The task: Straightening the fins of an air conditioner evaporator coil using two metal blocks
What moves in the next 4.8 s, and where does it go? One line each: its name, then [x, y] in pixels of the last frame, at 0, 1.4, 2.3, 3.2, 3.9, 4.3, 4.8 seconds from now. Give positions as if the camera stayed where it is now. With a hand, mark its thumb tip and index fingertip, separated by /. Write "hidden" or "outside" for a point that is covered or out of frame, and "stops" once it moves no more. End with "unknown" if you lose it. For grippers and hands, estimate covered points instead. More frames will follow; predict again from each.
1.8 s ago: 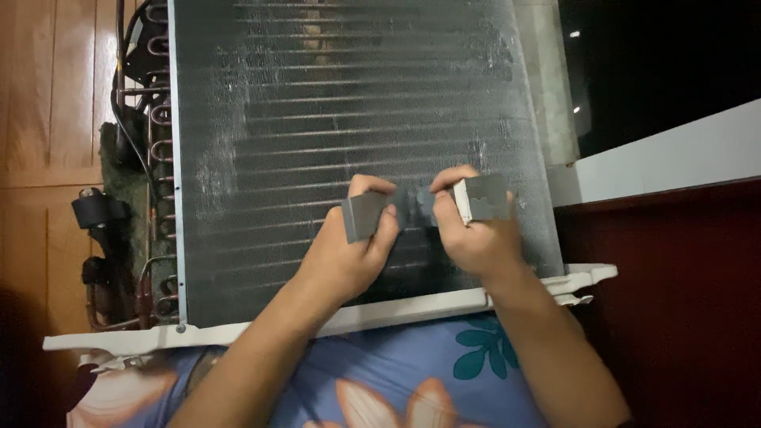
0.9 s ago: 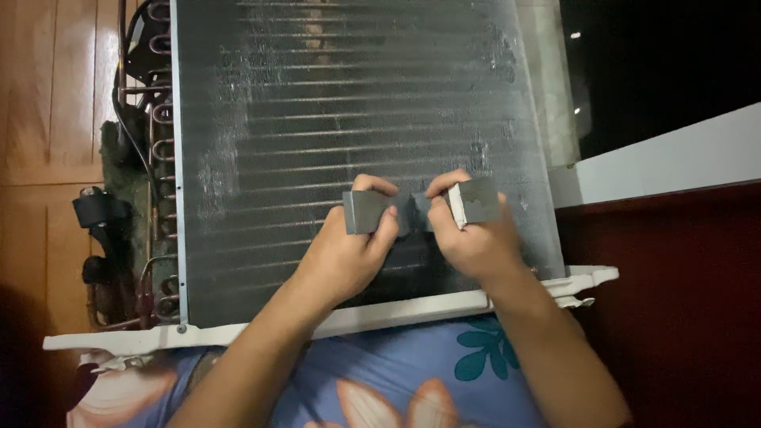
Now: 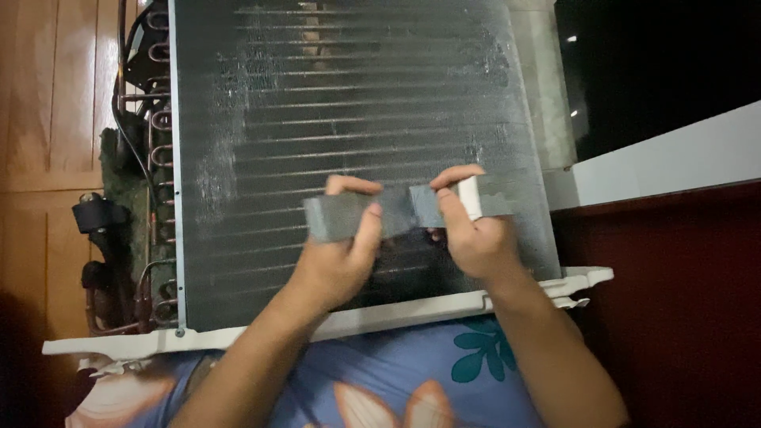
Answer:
plain gray metal block: [354, 214] [371, 219] [362, 216] [369, 218] stops
gray metal block with white strip: [464, 200] [453, 208] [456, 204] [450, 210] stops
left hand: [369, 209]/[374, 191] [387, 216]/[393, 203] [378, 210]/[384, 197] [387, 216]/[391, 203] stops

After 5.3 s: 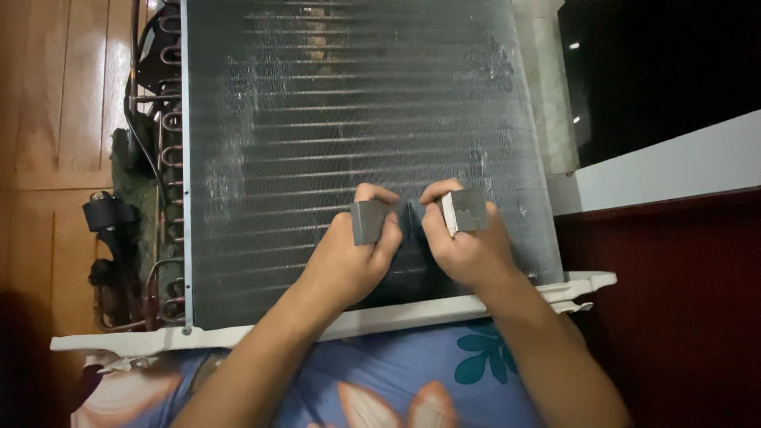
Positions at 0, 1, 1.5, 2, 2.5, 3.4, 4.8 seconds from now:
right hand: [437, 209]/[427, 209] [433, 210]/[424, 206] [432, 209]/[423, 207] [449, 199]/[439, 199] [436, 206]/[428, 202] [452, 196]/[440, 196] [431, 214]/[421, 209]

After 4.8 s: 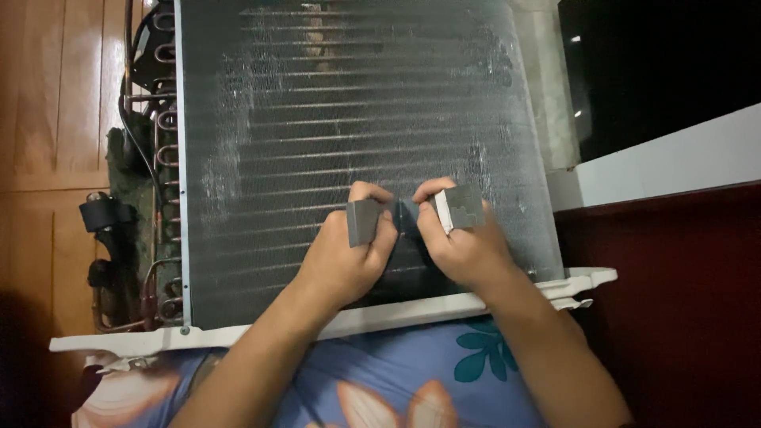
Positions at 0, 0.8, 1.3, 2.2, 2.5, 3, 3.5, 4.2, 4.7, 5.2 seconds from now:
plain gray metal block: [369, 221] [367, 219] [371, 221] [371, 221] [367, 217] [366, 211] [372, 204] [373, 197] [372, 199] [364, 191]
gray metal block with white strip: [449, 210] [458, 206] [455, 209] [454, 210] [450, 209] [449, 206] [441, 198] [463, 190] [443, 187] [444, 183]
left hand: [383, 215]/[387, 203] [382, 215]/[389, 201] [385, 217]/[391, 206] [384, 214]/[390, 204] [381, 214]/[386, 203] [380, 206]/[385, 195] [385, 203]/[390, 195] [382, 197]/[391, 190] [382, 196]/[389, 191] [376, 190]/[384, 184]
right hand: [428, 211]/[418, 207] [437, 203]/[428, 202] [432, 205]/[423, 202] [433, 206]/[420, 205] [431, 208]/[421, 203] [427, 206]/[417, 201] [423, 199]/[407, 187] [446, 182]/[429, 171] [422, 179]/[410, 176] [425, 180]/[415, 174]

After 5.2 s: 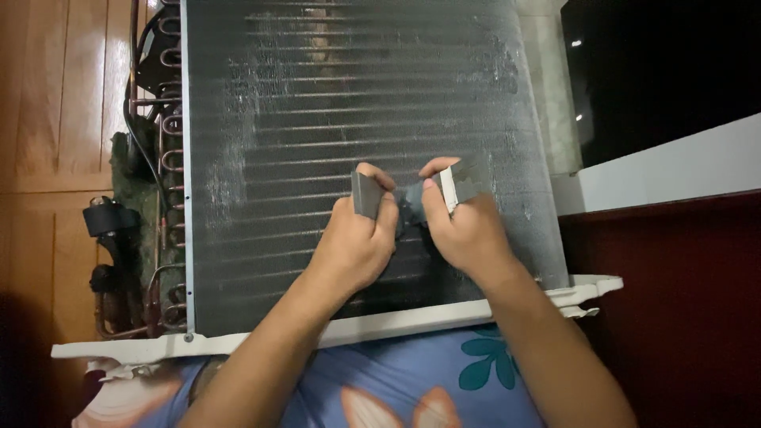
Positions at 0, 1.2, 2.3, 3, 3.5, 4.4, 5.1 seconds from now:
plain gray metal block: [371, 197] [371, 192] [368, 185] [370, 181] [314, 202] [317, 248] [314, 246]
gray metal block with white strip: [451, 189] [445, 188] [451, 178] [444, 172] [444, 186] [439, 228] [443, 229]
left hand: [383, 196]/[391, 190] [386, 191]/[395, 185] [382, 181]/[392, 175] [384, 177]/[399, 171] [326, 193]/[345, 186] [333, 243]/[357, 229] [337, 242]/[359, 231]
right hand: [432, 186]/[421, 180] [426, 187]/[415, 184] [430, 172]/[430, 167] [425, 164]/[421, 161] [427, 175]/[426, 162] [412, 220]/[410, 195] [419, 228]/[415, 218]

